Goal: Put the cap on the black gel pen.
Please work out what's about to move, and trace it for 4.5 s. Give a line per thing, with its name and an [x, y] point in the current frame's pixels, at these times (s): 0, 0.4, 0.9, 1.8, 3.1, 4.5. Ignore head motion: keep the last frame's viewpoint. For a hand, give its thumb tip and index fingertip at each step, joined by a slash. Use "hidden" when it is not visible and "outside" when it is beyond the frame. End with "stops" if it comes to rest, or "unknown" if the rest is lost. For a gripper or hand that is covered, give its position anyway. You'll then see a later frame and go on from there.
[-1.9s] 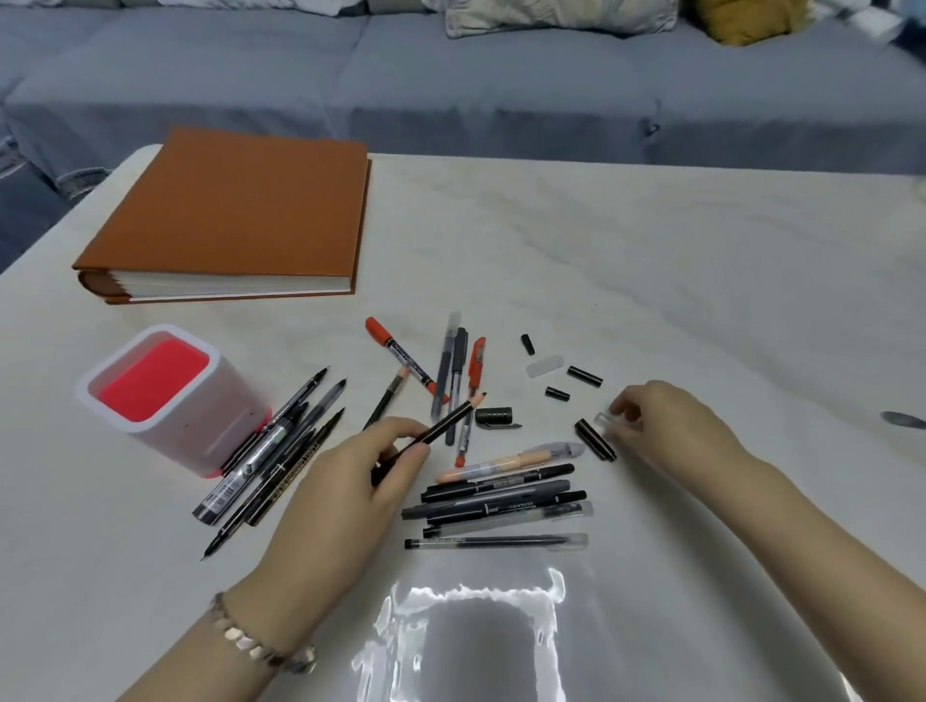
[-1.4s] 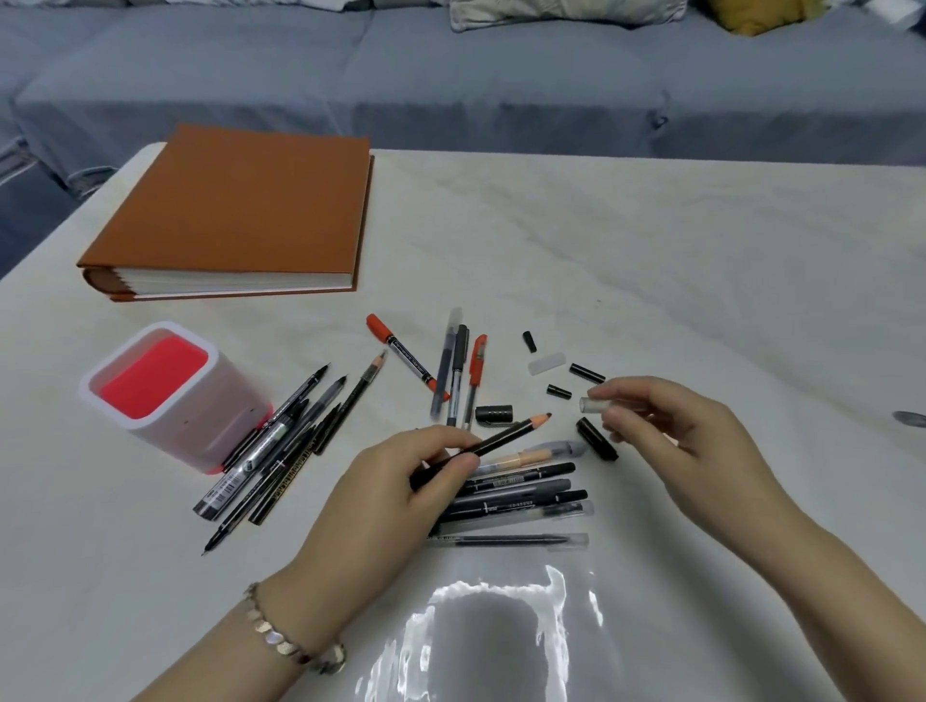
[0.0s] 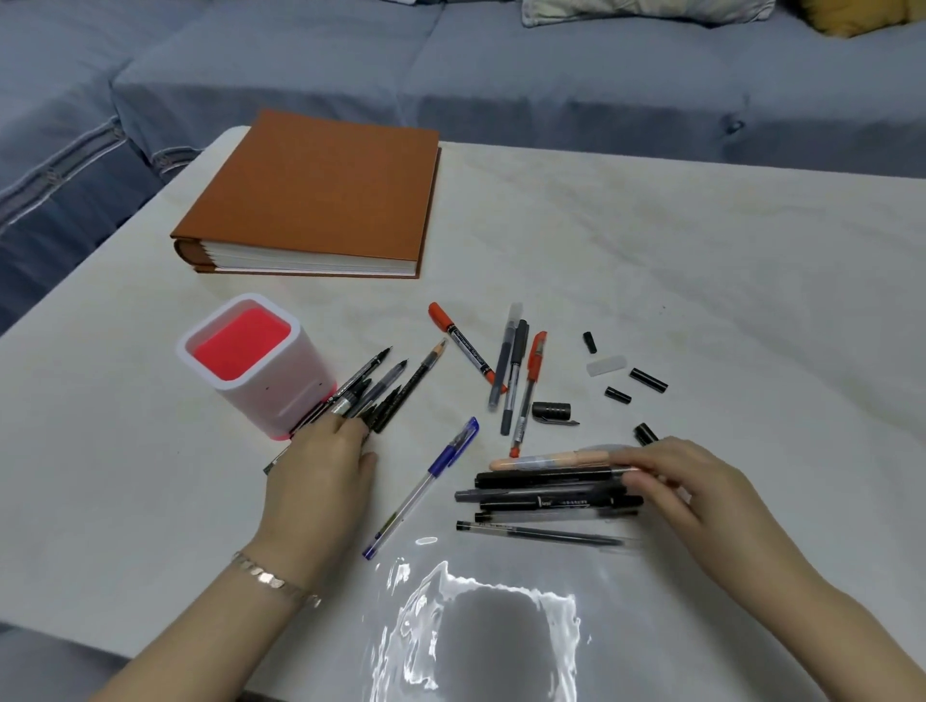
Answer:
slim black pen with gold lettering: [382, 411] [395, 421] [529, 436] [534, 431] [540, 470] [555, 452]
slim black pen cap: [648, 379] [648, 379] [648, 379] [650, 389] [602, 459] hidden
black twin-tip marker pen: [330, 460] [330, 460] [330, 460] [330, 460] [330, 460] [351, 444]
long black cap with clip: [647, 436] [655, 448] [640, 436] hidden [647, 415] [647, 415]
left hand: [366, 450]/[361, 442] [378, 431]/[381, 408] [491, 442]/[502, 449] [517, 441]/[530, 452] [545, 480]/[555, 443] [329, 484]/[326, 483]
right hand: [620, 473]/[586, 459] [631, 455]/[618, 442] [630, 434]/[643, 436] [647, 378]/[639, 348] [595, 463]/[592, 449] [613, 456]/[606, 445]

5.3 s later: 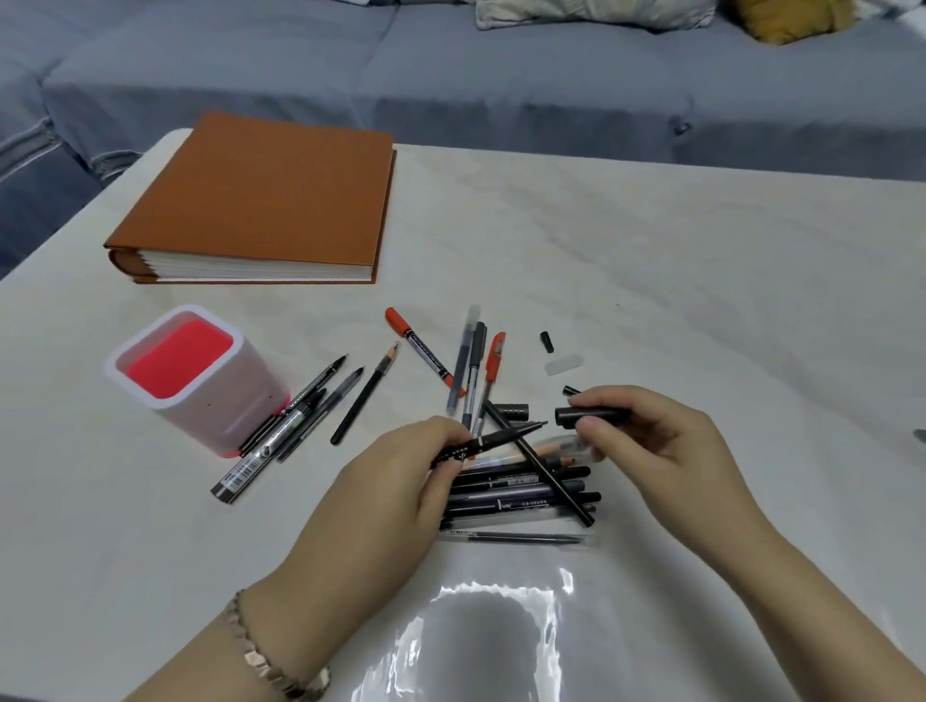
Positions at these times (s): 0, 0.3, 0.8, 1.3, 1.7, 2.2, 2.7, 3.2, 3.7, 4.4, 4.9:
black twin-tip marker pen: [485, 443] [500, 451] [506, 477] [404, 434] [376, 422] [399, 431] [411, 434] [420, 445] [379, 411] [390, 424] [439, 437]
long black cap with clip: [590, 417] [577, 434] [557, 473] [406, 376] [314, 408] [336, 419] [343, 422] [363, 424] [323, 389] [333, 410] [371, 424]
small black pen cap: [572, 392] [572, 392] [572, 392] [571, 392] [565, 409] [554, 443] [520, 451] [525, 474] hidden hidden [556, 455]
left hand: [461, 454]/[486, 439] [469, 469]/[491, 455] [476, 496]/[531, 449] [422, 432]/[430, 410] [380, 403]/[367, 395] [406, 412]/[389, 398] [429, 422]/[408, 401] [456, 442]/[425, 427] [402, 397]/[382, 389] [407, 406]/[388, 397] [443, 416]/[435, 417]
right hand: [571, 422]/[566, 409] [559, 438]/[550, 431] [539, 476]/[520, 450] [576, 389]/[566, 365] [573, 399]/[567, 402] [523, 453]/[535, 434] [497, 466]/[499, 451] [508, 487]/[501, 483] [542, 363]/[538, 350] [541, 427]/[532, 421] [529, 463]/[529, 441]

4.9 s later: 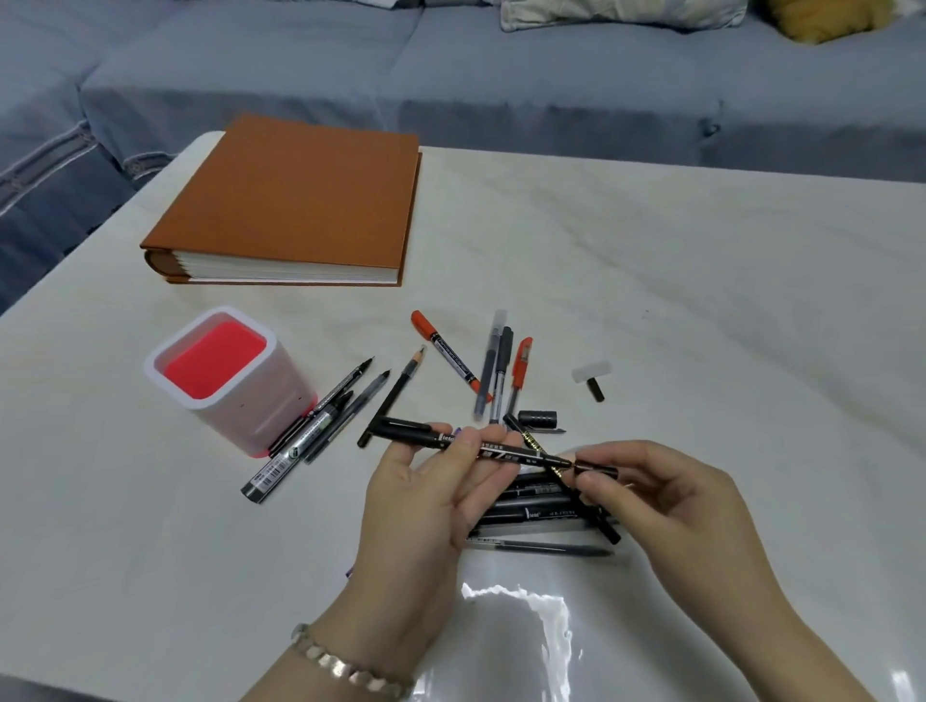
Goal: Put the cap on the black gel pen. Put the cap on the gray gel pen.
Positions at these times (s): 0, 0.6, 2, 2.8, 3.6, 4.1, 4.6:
black twin-tip marker pen: [475, 446] [482, 454] [531, 505] stops
frosted translucent pen cap: [592, 372] [592, 372] [592, 372] [596, 386] [590, 441] [549, 496] [512, 517]
gray gel pen: [347, 415] [347, 415] [361, 399] [459, 429] [508, 461] [505, 500] [477, 519]
left hand: [477, 424]/[470, 426] [496, 445]/[475, 432] [338, 428]/[338, 445] [451, 435]/[472, 441] [494, 483]/[512, 450] [507, 506]/[515, 495] [484, 517]/[490, 509]
right hand: [565, 475]/[566, 453] [576, 479]/[546, 448] [580, 455]/[572, 441] [596, 380]/[578, 385] [605, 440]/[563, 430] [547, 504]/[522, 498] [508, 521]/[477, 513]

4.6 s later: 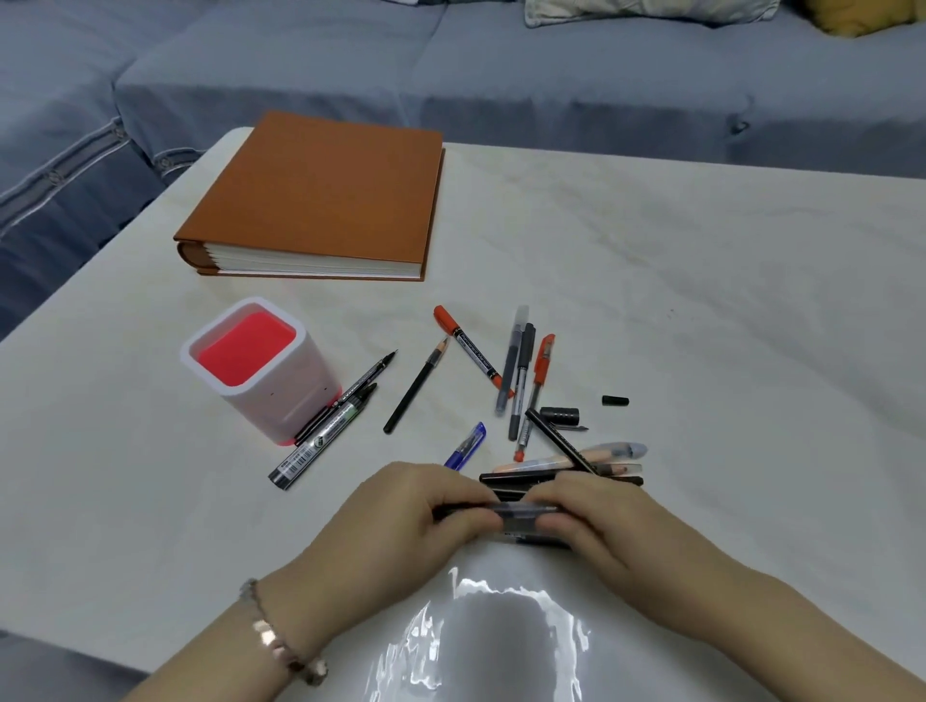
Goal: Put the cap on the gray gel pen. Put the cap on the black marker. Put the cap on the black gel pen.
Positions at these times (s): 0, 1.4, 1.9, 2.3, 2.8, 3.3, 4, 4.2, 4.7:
small black pen cap: [615, 401] [615, 401] [615, 401] [615, 401] [615, 401] [615, 401] [614, 399] [606, 393] [629, 414]
gray gel pen: [502, 511] [550, 485] stops
thick silver and black marker: [321, 439] [494, 459] [531, 484] [562, 483] [534, 496] [546, 466] [554, 466] stops
wide black marker cap: [560, 417] [642, 400] [602, 456] [636, 469] hidden hidden [612, 483] stops
black twin-tip marker pen: [346, 397] [346, 397] [346, 397] [346, 397] [346, 397] [380, 390] [444, 399] [464, 404] [524, 440]
left hand: [508, 510]/[513, 503] [504, 473]/[511, 470] [538, 503]/[543, 482] [587, 498]/[588, 451] [523, 466]/[510, 491] [332, 475]/[349, 436] [433, 403]/[449, 382] [455, 415]/[486, 415] [516, 458]/[545, 430]
right hand: [533, 514]/[500, 506] [627, 388]/[638, 372] [575, 437]/[590, 440] [628, 428]/[609, 471] [555, 496]/[528, 482] [580, 474]/[571, 462] [610, 395]/[604, 393] [599, 404]/[595, 396] [612, 424]/[602, 428]

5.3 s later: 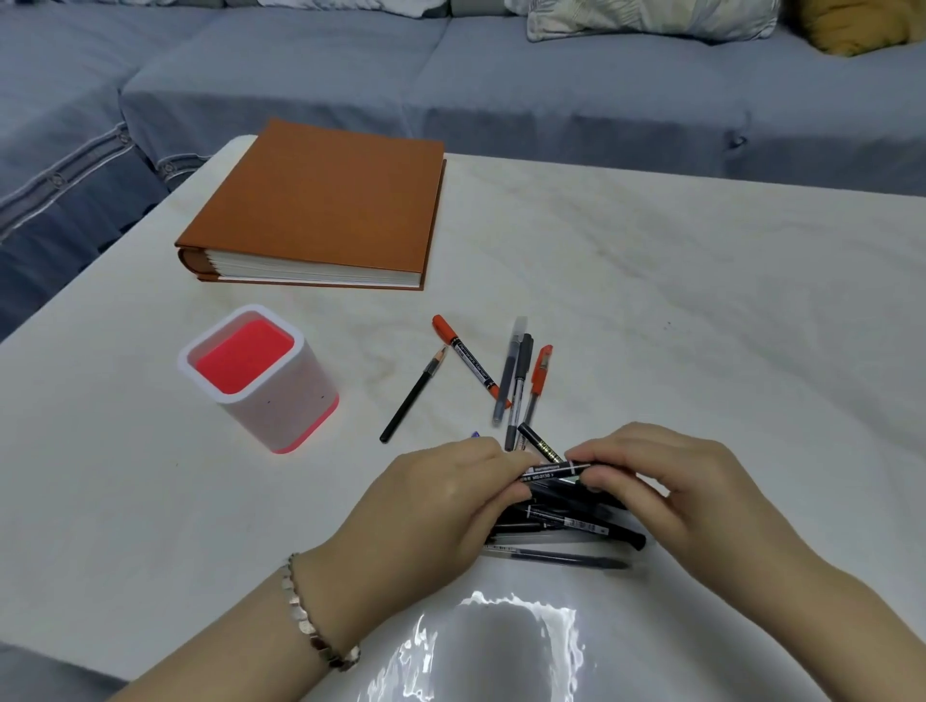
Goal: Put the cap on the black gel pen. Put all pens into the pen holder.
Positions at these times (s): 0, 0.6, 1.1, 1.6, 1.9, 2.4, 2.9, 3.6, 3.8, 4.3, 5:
white and pink pen holder: [259, 378] [259, 378] [262, 381] [323, 407] [314, 408] [337, 410] stops
black twin-tip marker pen: [550, 472] [497, 411] [440, 342] [448, 179] [353, 346] [355, 370] stops
red-capped twin-tip marker: [470, 360] [470, 360] [443, 331] [436, 208] [351, 360] [365, 365] stops
black sharpened pencil: [412, 395] [412, 395] [412, 395] [412, 395] [412, 395] [412, 395] [447, 406] [360, 379] [387, 390] [387, 390] hidden
gray gel pen with frosted cap: [509, 372] [509, 372] [509, 372] [509, 372] [509, 372] [509, 372] [436, 371] [304, 332] [304, 350] [344, 357] [344, 357]
pair of black and red gel pens: [527, 394] [527, 394] [527, 394] [527, 394] [527, 394] [527, 394] [527, 394] [527, 394] [523, 392] [515, 387] [344, 344]
left hand: [525, 480]/[546, 459] [428, 379]/[393, 321] [291, 400]/[203, 306] [361, 431]/[304, 320] [363, 437]/[306, 323] [362, 438]/[310, 328] [356, 437]/[305, 329] [380, 435]/[340, 330] stops
right hand: [577, 468]/[555, 458] [535, 421]/[505, 417] [445, 354]/[469, 353] [400, 207]/[383, 175] [322, 342]/[315, 301] [438, 371]/[469, 340] [440, 382]/[453, 356] [334, 351]/[312, 319] [381, 337]/[372, 277] [505, 369]/[526, 367] [338, 335]/[357, 304]

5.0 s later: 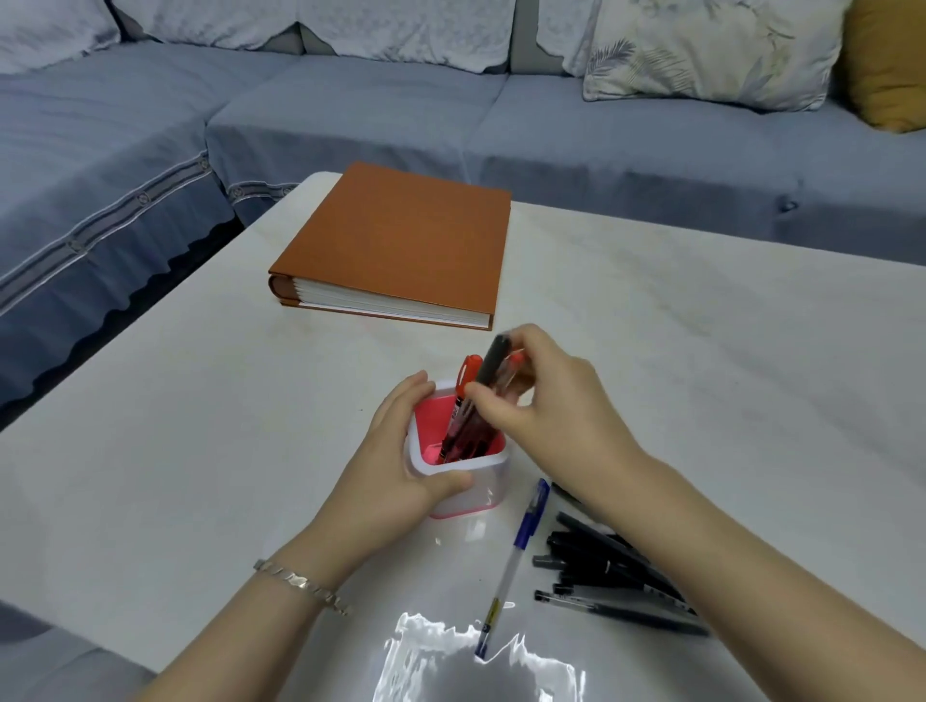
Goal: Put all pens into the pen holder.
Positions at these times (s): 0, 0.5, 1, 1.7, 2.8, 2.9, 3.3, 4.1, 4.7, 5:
slim black pen with gold lettering: [637, 519] [637, 519] [637, 519] [637, 519] [633, 413] [607, 399] [615, 426] [612, 388] [507, 403] [498, 424]
black twin-tip marker pen: [628, 569] [628, 569] [628, 569] [628, 569] [669, 448] [645, 436] [598, 434] [443, 338] [467, 403] [466, 406]
gray gel pen: hidden [599, 533] [659, 449] [508, 431] hidden hidden hidden [516, 441] stops
thick silver and black marker: [615, 550] [617, 515] [673, 440] [492, 423] hidden hidden hidden [486, 429] hidden hidden
pair of black and red gel pens: [486, 394] [536, 429] stops
left hand: [475, 469]/[441, 371] [480, 467]/[446, 372] [504, 466]/[469, 370] [501, 467]/[469, 372] [592, 444]/[567, 375] [622, 439]/[598, 386] [539, 371]/[552, 392] [444, 317]/[442, 293] [451, 417]/[465, 375] [503, 469]/[450, 366]
right hand: [458, 379]/[479, 352] [609, 546]/[610, 494] [663, 480]/[646, 439] [480, 388]/[482, 372] [600, 487]/[617, 447] [579, 471]/[605, 439] [551, 438]/[549, 417] [609, 417]/[578, 377] [499, 370]/[494, 373] [597, 389]/[575, 384]

